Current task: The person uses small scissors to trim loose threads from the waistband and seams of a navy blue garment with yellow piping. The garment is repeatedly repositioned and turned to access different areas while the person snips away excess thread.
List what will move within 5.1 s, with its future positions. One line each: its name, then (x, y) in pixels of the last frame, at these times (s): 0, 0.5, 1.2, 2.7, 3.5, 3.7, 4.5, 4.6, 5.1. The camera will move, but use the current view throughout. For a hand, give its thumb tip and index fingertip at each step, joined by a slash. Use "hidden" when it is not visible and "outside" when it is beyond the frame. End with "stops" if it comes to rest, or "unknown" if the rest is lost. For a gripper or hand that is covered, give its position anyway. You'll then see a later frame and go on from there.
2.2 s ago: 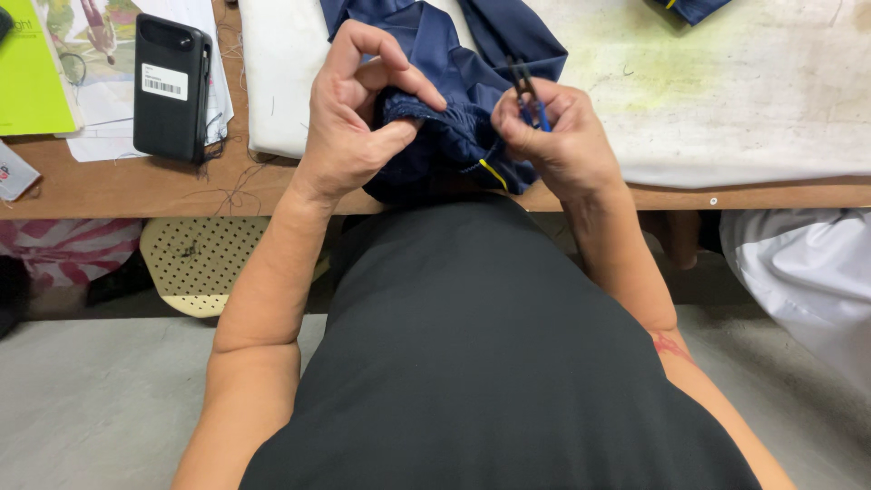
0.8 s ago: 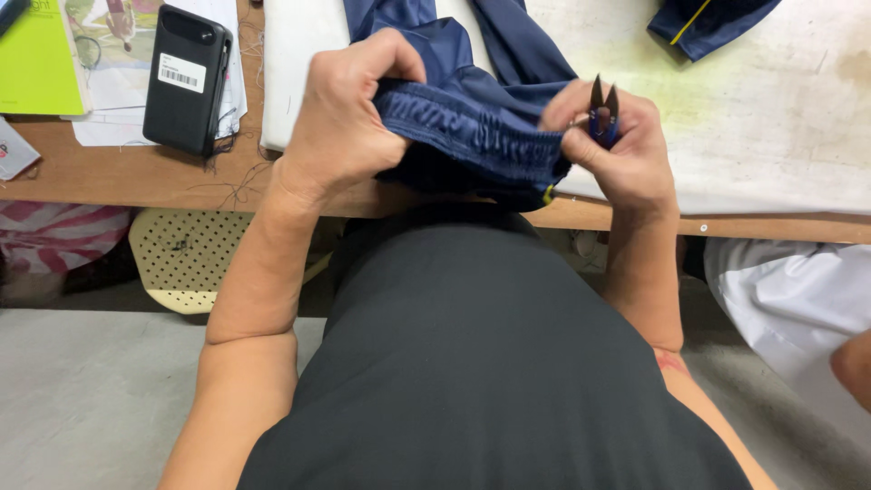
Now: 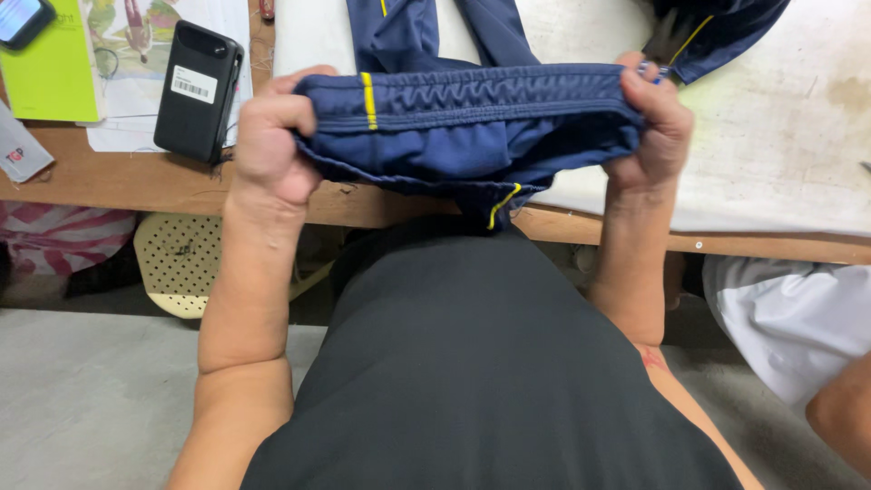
navy blue pants with yellow piping: (456, 116) (483, 128) (505, 117) (485, 81) (482, 81) (484, 78) (484, 79) stops
small blue-handled thread scissors: (652, 72) (628, 90) (600, 124) (559, 151) (560, 152) (560, 151) (596, 138) (580, 141) (558, 142)
left hand: (308, 129)/(330, 105) (425, 132)/(419, 80) (490, 140)/(502, 125) (518, 135)/(504, 130) (522, 138)/(507, 128) (522, 139)/(509, 128) (521, 139)/(510, 124) (520, 144)/(510, 127) (511, 146)/(507, 141)
right hand: (631, 76)/(623, 75) (611, 109)/(604, 123) (575, 133)/(574, 141) (543, 143)/(553, 153) (546, 143)/(556, 157) (544, 144)/(558, 154) (566, 131)/(585, 129) (545, 144)/(570, 123) (550, 122)/(557, 131)

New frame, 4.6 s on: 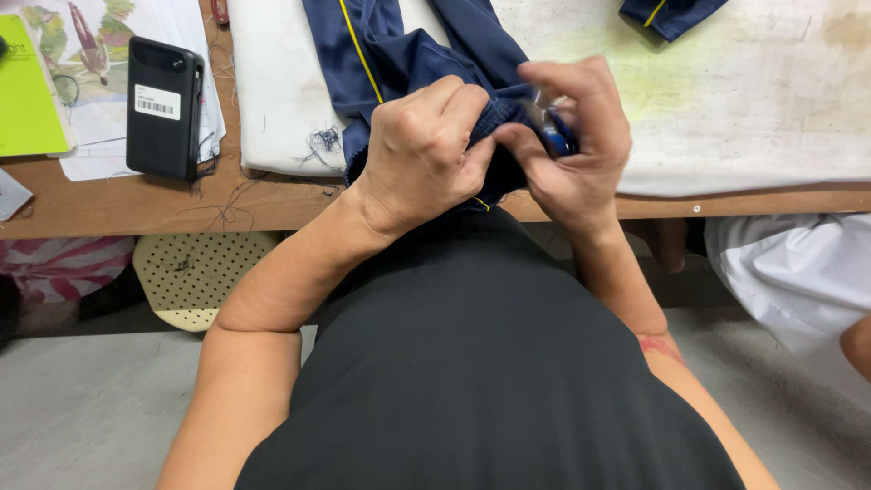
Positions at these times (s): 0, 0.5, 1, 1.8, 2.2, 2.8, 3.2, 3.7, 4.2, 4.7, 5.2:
navy blue pants with yellow piping: (442, 68) (441, 74) (464, 90) (449, 72) (454, 75) (449, 73) (456, 73) (440, 103) (456, 102) (444, 96) (421, 108)
small blue-handled thread scissors: (547, 125) (524, 127) (536, 111) (544, 125) (544, 101) (539, 125) (556, 114) (550, 100) (592, 30) (558, 2) (629, 40)
left hand: (488, 132)/(473, 116) (477, 136)/(473, 130) (476, 118)/(473, 110) (455, 126)/(465, 91) (443, 123)/(459, 84) (450, 114)/(466, 83) (449, 123)/(464, 84) (471, 131)/(470, 79) (461, 133)/(465, 72) (399, 159)/(375, 92) (260, 119)/(274, 110)
right hand: (510, 131)/(536, 106) (513, 107)/(524, 116) (499, 121)/(506, 113) (496, 111)/(511, 95) (535, 105)/(550, 91) (518, 116)/(539, 126) (529, 110)/(543, 103) (511, 107)/(514, 92) (542, 41)/(539, 64) (540, 14)/(530, 41) (614, 51)/(587, 68)

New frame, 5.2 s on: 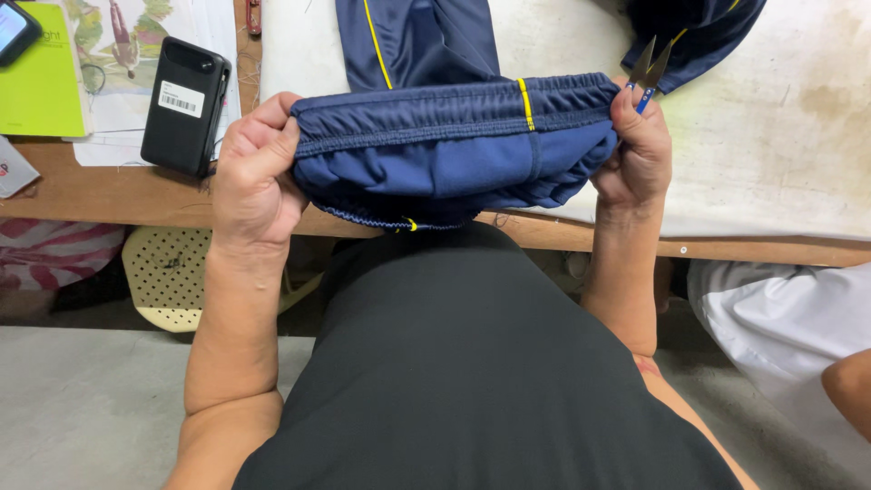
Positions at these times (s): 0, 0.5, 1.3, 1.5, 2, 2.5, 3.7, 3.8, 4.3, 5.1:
navy blue pants with yellow piping: (449, 122) (454, 118) (491, 113) (469, 115) (462, 125) (491, 113) (476, 84) (472, 85) (474, 96) (509, 82)
small blue-handled thread scissors: (644, 82) (594, 103) (670, 36) (659, 64) (579, 83) (641, 35) (565, 148) (606, 127) (571, 96) (634, 108)
left hand: (299, 115)/(313, 109) (426, 142)/(443, 136) (436, 91)/(429, 119) (348, 94)/(366, 124) (454, 143)/(452, 152) (448, 137)/(460, 125) (468, 102)/(479, 24) (464, 99)/(477, 21) (439, 55)/(461, 0) (524, 147)/(537, 72)
right hand: (630, 90)/(603, 102) (536, 116)/(554, 92) (655, 27)/(632, 87) (641, 59)/(624, 100) (568, 91)/(564, 114) (622, 22)/(608, 83) (523, 122)/(535, 115) (557, 112)/(555, 115) (525, 103)/(528, 113) (601, 86)/(599, 97)

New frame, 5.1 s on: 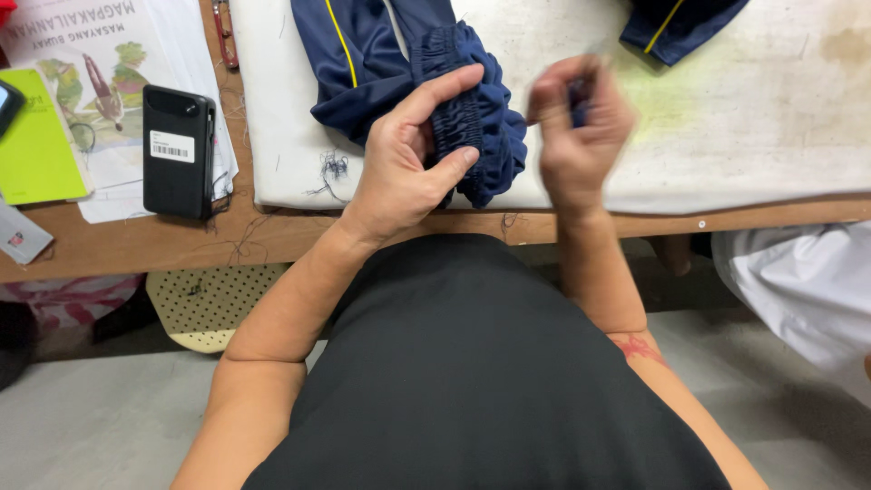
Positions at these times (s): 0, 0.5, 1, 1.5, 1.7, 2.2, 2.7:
small blue-handled thread scissors: (582, 98) (587, 104) (557, 105) (545, 143) (513, 147) (507, 142) (540, 146)
left hand: (476, 152)/(476, 74) (477, 137)/(437, 19) (459, 153)/(385, 26) (457, 140)/(345, 36) (460, 136)/(346, 37) (460, 135)/(341, 42) (446, 118)/(387, 19)
right hand: (544, 80)/(545, 91) (521, 111)/(529, 106) (518, 91)/(523, 82) (537, 127)/(520, 128) (498, 141)/(508, 144) (504, 139)/(506, 151) (530, 106)/(522, 130)

